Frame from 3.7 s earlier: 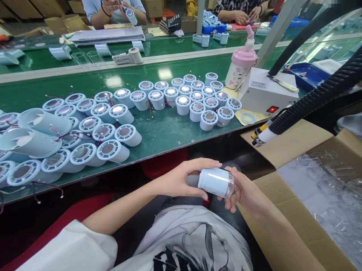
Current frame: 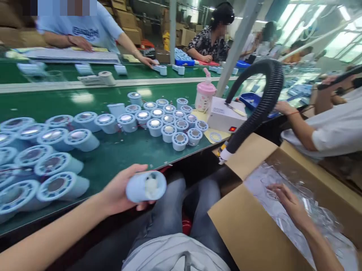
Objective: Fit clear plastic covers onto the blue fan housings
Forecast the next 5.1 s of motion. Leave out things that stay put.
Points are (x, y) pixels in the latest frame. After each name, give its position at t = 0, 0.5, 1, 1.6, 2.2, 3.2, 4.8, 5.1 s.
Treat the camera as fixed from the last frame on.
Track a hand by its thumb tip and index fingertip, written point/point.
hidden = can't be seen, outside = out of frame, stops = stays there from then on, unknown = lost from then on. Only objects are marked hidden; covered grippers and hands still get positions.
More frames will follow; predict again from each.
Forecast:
blue fan housing: (146, 187) (167, 221) (179, 205) (183, 207) (186, 210) (186, 213) (84, 78) (102, 90)
clear plastic cover: (274, 193) (186, 203) (178, 213) (177, 214) (179, 219) (176, 226) (118, 94) (119, 96)
left hand: (152, 167)/(161, 179) (184, 211)/(183, 218) (183, 226)/(188, 193) (181, 230)/(188, 187) (181, 238)/(191, 190) (177, 244)/(190, 197) (127, 91)/(121, 86) (137, 90)/(133, 88)
right hand: (270, 190)/(264, 191) (189, 208)/(180, 197) (191, 201)/(196, 214) (194, 222)/(191, 201) (196, 215)/(195, 198) (198, 192)/(191, 215) unknown

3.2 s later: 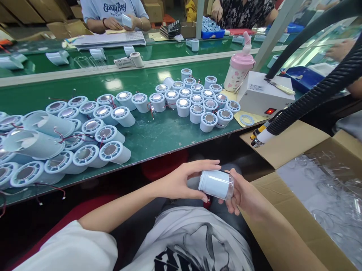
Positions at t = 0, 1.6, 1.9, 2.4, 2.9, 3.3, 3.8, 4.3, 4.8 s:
blue fan housing: (214, 184) (140, 51) (165, 59) (204, 71) stops
clear plastic cover: (221, 186) (149, 66) (151, 66) (157, 67) (165, 69) stops
blue fan housing: (168, 83) (168, 83) (168, 83) (176, 99) (186, 118) (192, 181) (202, 174) (207, 173) (209, 180)
clear plastic cover: hidden hidden hidden hidden (238, 167) (215, 164) (212, 176) (212, 174) (214, 181)
left hand: (209, 206)/(222, 169) (157, 62)/(151, 57) (164, 63)/(160, 61) unknown

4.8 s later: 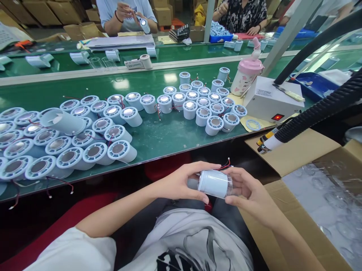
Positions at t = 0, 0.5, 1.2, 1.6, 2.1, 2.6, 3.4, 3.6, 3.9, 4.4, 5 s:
blue fan housing: (213, 184) (214, 185) (215, 182) (204, 162) (228, 174) (201, 166) (208, 179) (211, 184) (215, 180) (215, 185) (217, 187)
clear plastic cover: (219, 185) (220, 187) (221, 185) (253, 184) (276, 202) (247, 205) (220, 188) (221, 187) (221, 182) (221, 187) (223, 190)
left hand: (210, 206)/(222, 168) (209, 209)/(222, 171) (210, 202)/(221, 166) (204, 167)/(206, 155) (230, 188)/(230, 165) (198, 153)/(202, 156) (214, 197)/(219, 170) (213, 204)/(224, 177) (217, 194)/(223, 169) (212, 207)/(223, 172) (211, 211)/(224, 175)
right hand: (224, 198)/(224, 175) (227, 182)/(222, 177) (232, 170)/(220, 181) (276, 176)/(255, 186) (297, 200)/(277, 207) (253, 208)/(245, 209) (220, 186)/(222, 195) (226, 180)/(230, 189) (224, 196)/(223, 178) (226, 197)/(225, 178) (232, 181)/(226, 181)

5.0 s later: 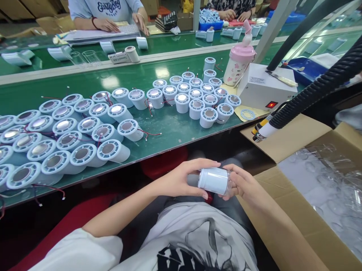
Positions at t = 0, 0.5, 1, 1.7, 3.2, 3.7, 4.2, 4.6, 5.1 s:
blue fan housing: (213, 180) (215, 177) (242, 149) (229, 165) hidden (145, 73) stops
clear plastic cover: (219, 182) (221, 179) (247, 154) (235, 168) hidden (146, 76) stops
blue fan housing: (130, 130) (130, 130) (130, 130) (130, 130) (130, 130) (122, 135) (182, 154) (206, 173) (213, 173)
left hand: (208, 204)/(220, 167) (208, 197)/(221, 163) (246, 155)/(252, 137) (228, 180)/(237, 153) unknown
right hand: (228, 172)/(222, 173) (226, 165)/(213, 181) (248, 147)/(237, 150) (241, 156)/(234, 180) unknown

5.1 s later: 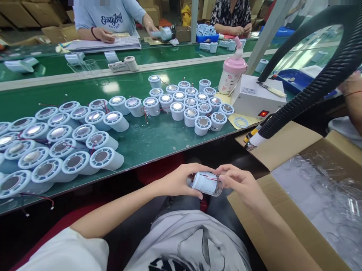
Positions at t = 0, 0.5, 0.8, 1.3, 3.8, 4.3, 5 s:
blue fan housing: (205, 183) (208, 184) (209, 187) (210, 188) hidden (142, 81) (142, 81)
clear plastic cover: (213, 186) (214, 185) (216, 189) (216, 190) hidden (140, 87) (140, 87)
blue fan housing: (117, 121) (117, 121) (117, 121) (117, 121) (117, 121) (116, 127) (191, 178)
left hand: (206, 202)/(215, 173) (206, 204)/(216, 170) (205, 211)/(217, 172) (204, 211)/(218, 174) unknown
right hand: (219, 176)/(223, 188) (218, 199)/(217, 181) (221, 196)/(219, 178) (224, 178)/(219, 180) unknown

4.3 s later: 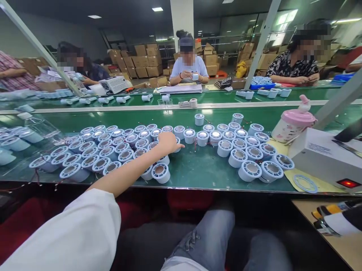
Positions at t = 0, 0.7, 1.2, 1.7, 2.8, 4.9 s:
blue fan housing: (175, 145) (235, 222) (249, 221) (254, 226) (262, 243) hidden
clear plastic cover: hidden (272, 233) (268, 237) (264, 233) (272, 250) hidden
left hand: (185, 145)/(172, 143) (245, 204)/(244, 221) (256, 251)/(259, 215) (254, 243)/(260, 211) (254, 261)/(280, 231) unknown

